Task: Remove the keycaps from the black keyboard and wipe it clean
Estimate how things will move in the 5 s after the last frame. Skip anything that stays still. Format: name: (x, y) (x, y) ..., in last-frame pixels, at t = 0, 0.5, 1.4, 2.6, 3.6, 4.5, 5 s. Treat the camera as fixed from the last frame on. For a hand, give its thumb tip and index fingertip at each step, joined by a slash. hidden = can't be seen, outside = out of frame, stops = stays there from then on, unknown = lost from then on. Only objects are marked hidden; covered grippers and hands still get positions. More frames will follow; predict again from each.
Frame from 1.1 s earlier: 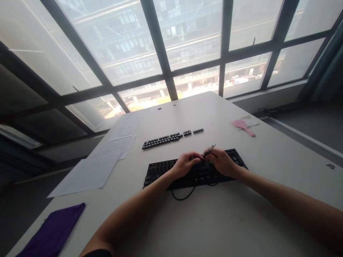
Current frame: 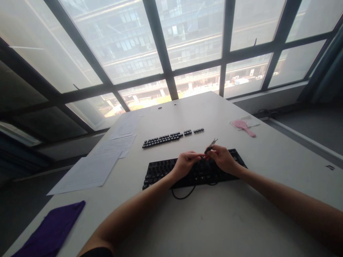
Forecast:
black wire keycap puller: (208, 150) (208, 151) (206, 152) (211, 146) (210, 146) (213, 148) (209, 158)
black keycap: (203, 156) (203, 157) (203, 156) (188, 147) (180, 136) stops
left hand: (202, 158)/(204, 155) (203, 162)/(203, 156) (202, 160)/(204, 158) (186, 149)/(191, 147) (181, 137)/(182, 137) (205, 161)/(211, 160) (214, 166)/(212, 165)
right hand: (206, 152)/(205, 154) (208, 153)/(206, 157) (207, 155)/(204, 157) (209, 148)/(209, 150) (209, 148)/(209, 151) (212, 150)/(215, 155) (213, 159)/(212, 162)

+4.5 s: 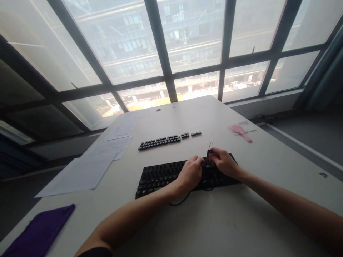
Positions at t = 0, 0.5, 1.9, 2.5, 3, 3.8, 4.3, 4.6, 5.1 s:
black wire keycap puller: (210, 153) (206, 163) (215, 150) (215, 150) (216, 153) (215, 156) (219, 150) stops
left hand: (201, 165)/(207, 165) (210, 170)/(208, 169) (186, 142)/(186, 143) (184, 139)/(183, 139) (203, 156)/(208, 156) (214, 168)/(214, 167) (213, 164)/(216, 162) (212, 163)/(216, 164) (210, 159)/(213, 158)
right hand: (209, 155)/(211, 160) (209, 164)/(208, 167) (212, 152)/(213, 155) (212, 151)/(213, 155) (214, 156)/(215, 159) (216, 159)/(216, 162) (216, 151)/(217, 156) stops

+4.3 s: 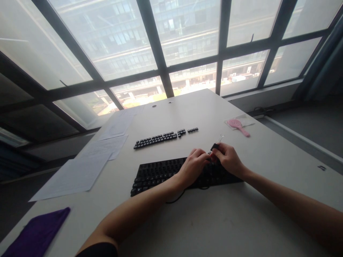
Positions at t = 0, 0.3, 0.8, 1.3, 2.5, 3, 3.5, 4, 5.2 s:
black keycap: (210, 154) (211, 155) (210, 155) (184, 138) (181, 134) stops
left hand: (209, 161)/(213, 160) (208, 161)/(212, 162) (206, 157)/(209, 156) (185, 139)/(185, 141) (183, 136)/(184, 133) (180, 137)/(180, 131) (192, 141)/(193, 137) (205, 158)/(211, 161) (214, 164)/(217, 160)
right hand: (212, 149)/(213, 153) (212, 147)/(214, 152) (211, 148)/(213, 153) (211, 149)/(213, 153) (211, 149)/(213, 153) (211, 149)/(213, 154) (214, 149)/(216, 153) (214, 154)/(215, 158) (219, 152)/(219, 154)

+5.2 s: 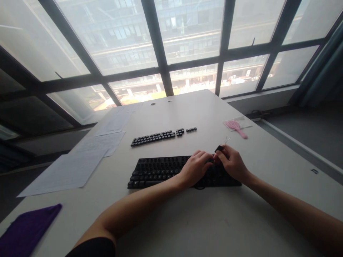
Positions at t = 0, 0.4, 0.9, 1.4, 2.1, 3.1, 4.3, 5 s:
black wire keycap puller: (219, 149) (222, 147) (220, 148) (223, 146) (217, 160) (227, 154) (230, 147) (232, 146)
black keycap: (213, 158) (199, 144) (183, 134) stops
black keycap: hidden hidden hidden hidden hidden (221, 160) (190, 138) (188, 131)
left hand: (212, 164)/(214, 160) (200, 147)/(201, 144) (185, 136)/(186, 136) (186, 133)/(186, 131) (211, 161)/(215, 163) (220, 165)/(221, 162) (191, 138)/(192, 138) (190, 132)/(190, 131)
right hand: (217, 152)/(217, 155) (218, 149)/(218, 153) (217, 150)/(218, 154) (221, 148)/(221, 152) (220, 160)/(222, 165) (224, 155)/(224, 159) (228, 148)/(227, 153) (230, 148)/(229, 152)

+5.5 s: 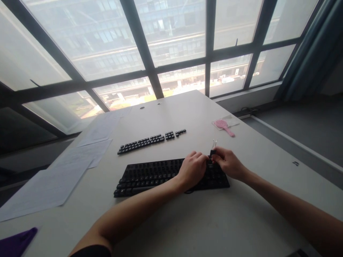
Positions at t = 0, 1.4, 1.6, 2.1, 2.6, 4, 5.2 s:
black wire keycap puller: (213, 153) (216, 151) (217, 149) (221, 144) (221, 146) (214, 164) (216, 156)
black keycap: hidden (213, 157) (213, 157) (192, 141) (181, 135) stops
left hand: (206, 162)/(210, 162) (212, 164)/(215, 159) (209, 164)/(216, 158) (194, 145)/(194, 142) (183, 136)/(183, 137) (215, 171)/(216, 169) (216, 165)/(215, 165)
right hand: (213, 156)/(212, 159) (213, 153)/(216, 156) (214, 151)/(217, 155) (218, 146)/(217, 148) (217, 146)/(217, 150) (218, 164)/(218, 170) (216, 159)/(217, 162)

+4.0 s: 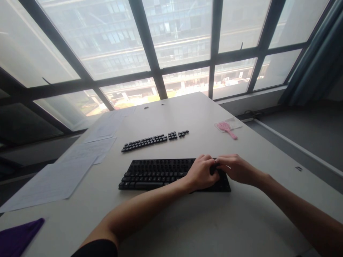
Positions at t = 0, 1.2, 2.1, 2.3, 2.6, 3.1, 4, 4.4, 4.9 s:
black wire keycap puller: (215, 166) (217, 157) (221, 153) (220, 150) (221, 149) (221, 150) (223, 148) (222, 149) (209, 160)
black keycap: hidden (214, 161) (216, 158) (215, 156) (216, 157) (192, 138) (185, 134) stops
left hand: (216, 172)/(217, 170) (217, 166)/(217, 166) (215, 164)/(217, 159) (214, 163)/(215, 154) (213, 162)/(218, 160) (192, 141)/(193, 139) (187, 135)/(186, 134) (174, 137)/(175, 137) (128, 174)/(133, 172)
right hand: (220, 165)/(220, 171) (218, 160)/(218, 163) (219, 156)/(219, 158) (219, 154)/(220, 155) (219, 152)/(220, 154) (219, 152)/(220, 155) (220, 151)/(221, 154) (219, 152)/(220, 155) (207, 163)/(208, 164)

